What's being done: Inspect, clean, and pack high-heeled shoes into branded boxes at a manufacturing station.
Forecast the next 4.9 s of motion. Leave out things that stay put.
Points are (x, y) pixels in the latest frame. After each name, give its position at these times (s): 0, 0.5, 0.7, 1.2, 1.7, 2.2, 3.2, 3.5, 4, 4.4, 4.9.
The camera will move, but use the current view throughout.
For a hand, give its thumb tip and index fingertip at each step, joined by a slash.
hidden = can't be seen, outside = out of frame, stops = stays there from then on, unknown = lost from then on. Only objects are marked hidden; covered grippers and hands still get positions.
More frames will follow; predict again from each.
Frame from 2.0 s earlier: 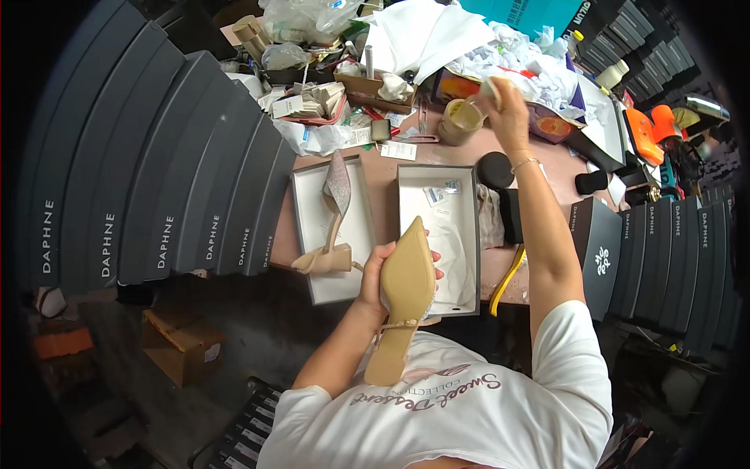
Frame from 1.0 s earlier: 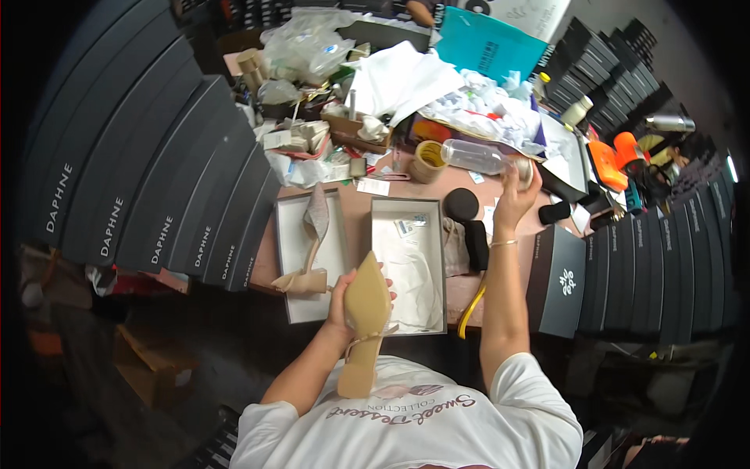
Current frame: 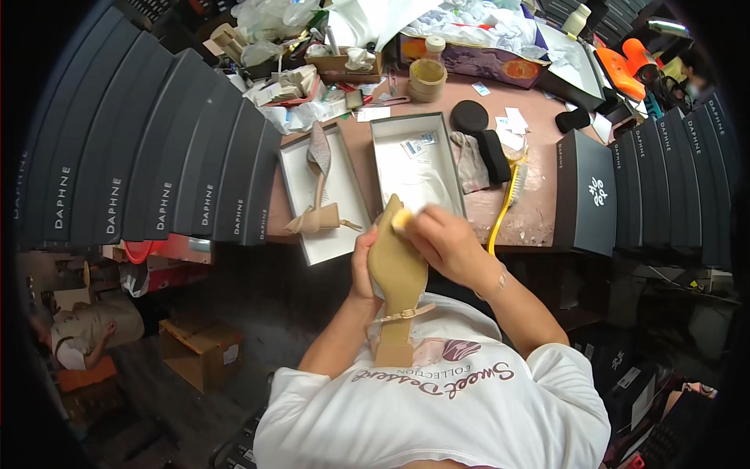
glittery beige high-heeled shoe: (397, 281) (407, 281) (407, 279) (402, 291) (405, 301) (422, 286) (413, 270) (434, 167) stops
glittery beige high-heeled shoe: (320, 182) (320, 182) (320, 182) (320, 182) (320, 182) (320, 182) (320, 182) (322, 167) (357, 227) (400, 283) (401, 284)
small yellow sponge: (402, 219) (407, 241) (411, 266) (410, 252) (409, 238) (409, 225) (462, 182) (478, 169) (464, 180) (419, 181) (428, 233)
left hand: (370, 227)/(403, 208) (370, 228)/(402, 215) (370, 224)/(402, 214) (363, 225)/(392, 215) (367, 229)/(393, 217) (369, 227)/(405, 219) (365, 203)/(397, 195) (343, 167)/(314, 145) (366, 259)/(374, 249) (374, 241)/(421, 247) (380, 249)/(425, 247)
right hand: (413, 247)/(412, 237) (419, 259)/(415, 250) (419, 284)/(418, 277) (393, 263)/(394, 254) (381, 263)/(381, 252) (417, 290)/(420, 284) (400, 237)/(394, 233) (488, 160)/(484, 168) (474, 169)/(466, 176) (423, 171)/(417, 177) (428, 256)/(433, 250)

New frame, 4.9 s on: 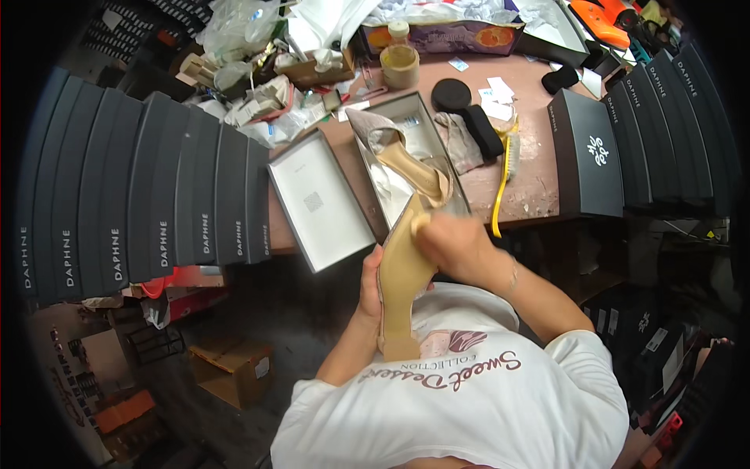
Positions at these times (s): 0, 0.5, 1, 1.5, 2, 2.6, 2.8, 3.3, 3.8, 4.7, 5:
glittery beige high-heeled shoe: (403, 277) (397, 276) (390, 281) (385, 285) (383, 277) (384, 271) (384, 281) stops
small yellow sponge: (420, 223) hidden hidden hidden (388, 274) hidden hidden hidden hidden hidden hidden
left hand: (374, 246)/(420, 237) (363, 252)/(407, 242) (356, 248)/(403, 242) (346, 248)/(388, 233) (346, 247)/(388, 233) (344, 248)/(384, 234) (343, 252)/(381, 238) (349, 243)/(397, 234) (358, 244)/(406, 237) (357, 244)/(402, 234) (358, 248)/(407, 243)
right hand: (424, 245)/(427, 239) (399, 233)/(404, 227) (385, 229)/(392, 217) (380, 251)/(380, 240) (399, 287)/(405, 282) (372, 278)/(369, 267) (364, 274)/(363, 262) (397, 242)/(401, 228) (399, 252)/(403, 238) (398, 259)/(402, 246) (410, 257)/(413, 250)

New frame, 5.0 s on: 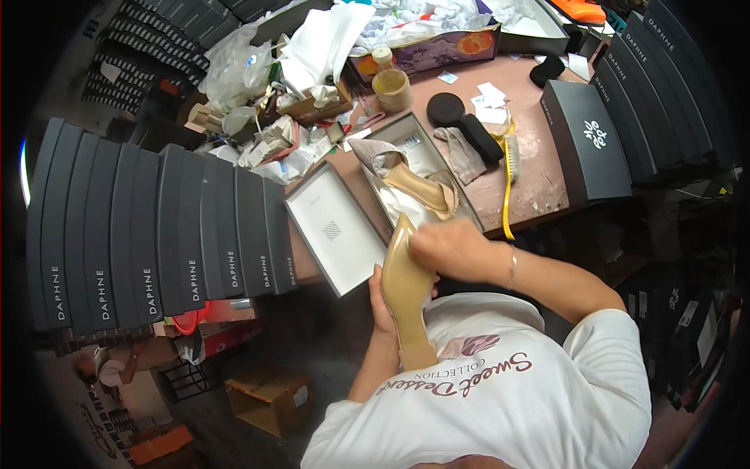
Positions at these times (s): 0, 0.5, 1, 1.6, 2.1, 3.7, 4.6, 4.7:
glittery beige high-heeled shoe: (407, 293) (404, 289) (405, 290) (385, 259) (339, 240) (376, 220) (401, 277) (404, 281)
small yellow sponge: hidden hidden hidden (469, 102) (465, 109) (478, 111) (433, 304) (437, 307)
left hand: (374, 268)/(420, 257) (369, 265)/(407, 250) (368, 265)/(412, 248) (402, 291)/(409, 270) (326, 228)/(352, 223) (388, 232)/(395, 221) (413, 283)/(422, 273) (414, 284)/(424, 275)
right hand: (424, 270)/(426, 263) (417, 277)/(414, 276) (411, 193)/(413, 190) (473, 113)/(470, 99) (463, 246)/(456, 232) (479, 110)/(482, 100) (445, 320)/(442, 314) (449, 319)/(445, 313)

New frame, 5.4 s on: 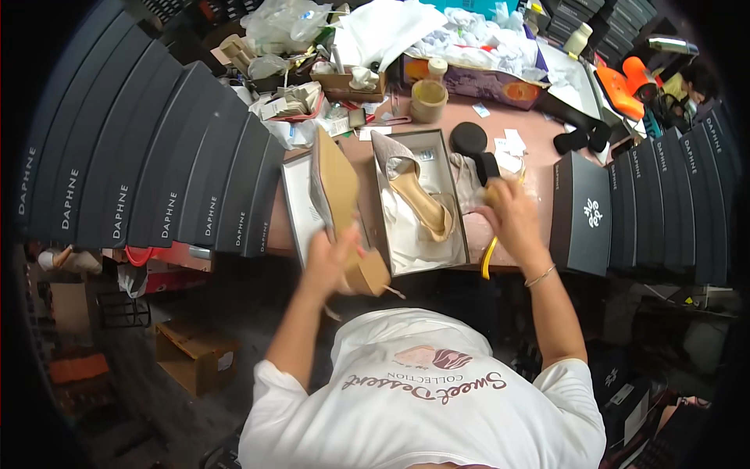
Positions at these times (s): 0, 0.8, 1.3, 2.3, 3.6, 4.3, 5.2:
glittery beige high-heeled shoe: (411, 188) (362, 206) (370, 230) (510, 247) (491, 247) (411, 233) (445, 253)
glittery beige high-heeled shoe: (342, 213) (318, 167) stops
small yellow sponge: (484, 243) (544, 177) stops
white shoe dust bag: (416, 240) (416, 240) (416, 240) (412, 172) (421, 183) (384, 188) (413, 212)
left hand: (355, 226)/(356, 224) (376, 219)/(388, 199) (373, 238)/(387, 230) (399, 126)/(397, 122) (408, 155)/(409, 150) (372, 228)/(362, 198) (384, 246)/(388, 220)
right hand: (476, 217)/(483, 194) (450, 288)/(459, 261) (427, 255)/(418, 254) (492, 295)/(495, 265) (486, 320)/(477, 273) (424, 249)/(406, 239) (475, 258)/(432, 260)

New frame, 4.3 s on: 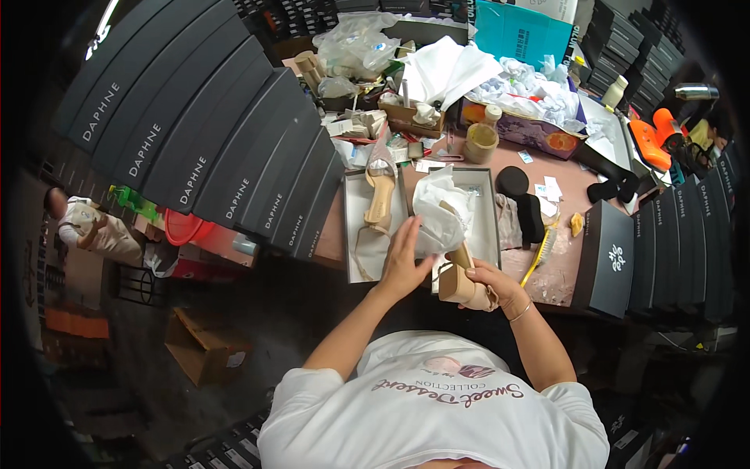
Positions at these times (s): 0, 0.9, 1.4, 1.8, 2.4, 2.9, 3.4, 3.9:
glittery beige high-heeled shoe: (457, 258) (487, 276) (485, 283) (475, 257) (512, 260) (573, 259) stops
white shoe dust bag: (439, 213) (464, 237) (462, 238) (484, 243) (518, 247) (574, 255) stops
white shoe dust bag: hidden hidden hidden hidden hidden (458, 264) (453, 253) (391, 288)
left hand: (423, 248)/(419, 219) (433, 265)/(441, 241) (453, 265)/(463, 245) (474, 307)/(498, 302) (500, 360)/(526, 344) (442, 260)/(444, 252) (448, 232)/(446, 228) (375, 277)/(380, 265)
right hand: (468, 272)/(451, 263) (513, 282)/(476, 281) (513, 298)/(472, 284) (491, 264)/(478, 251) (506, 273)/(512, 249) (575, 280)/(576, 277) (475, 256)/(478, 244) (410, 315)/(403, 305)

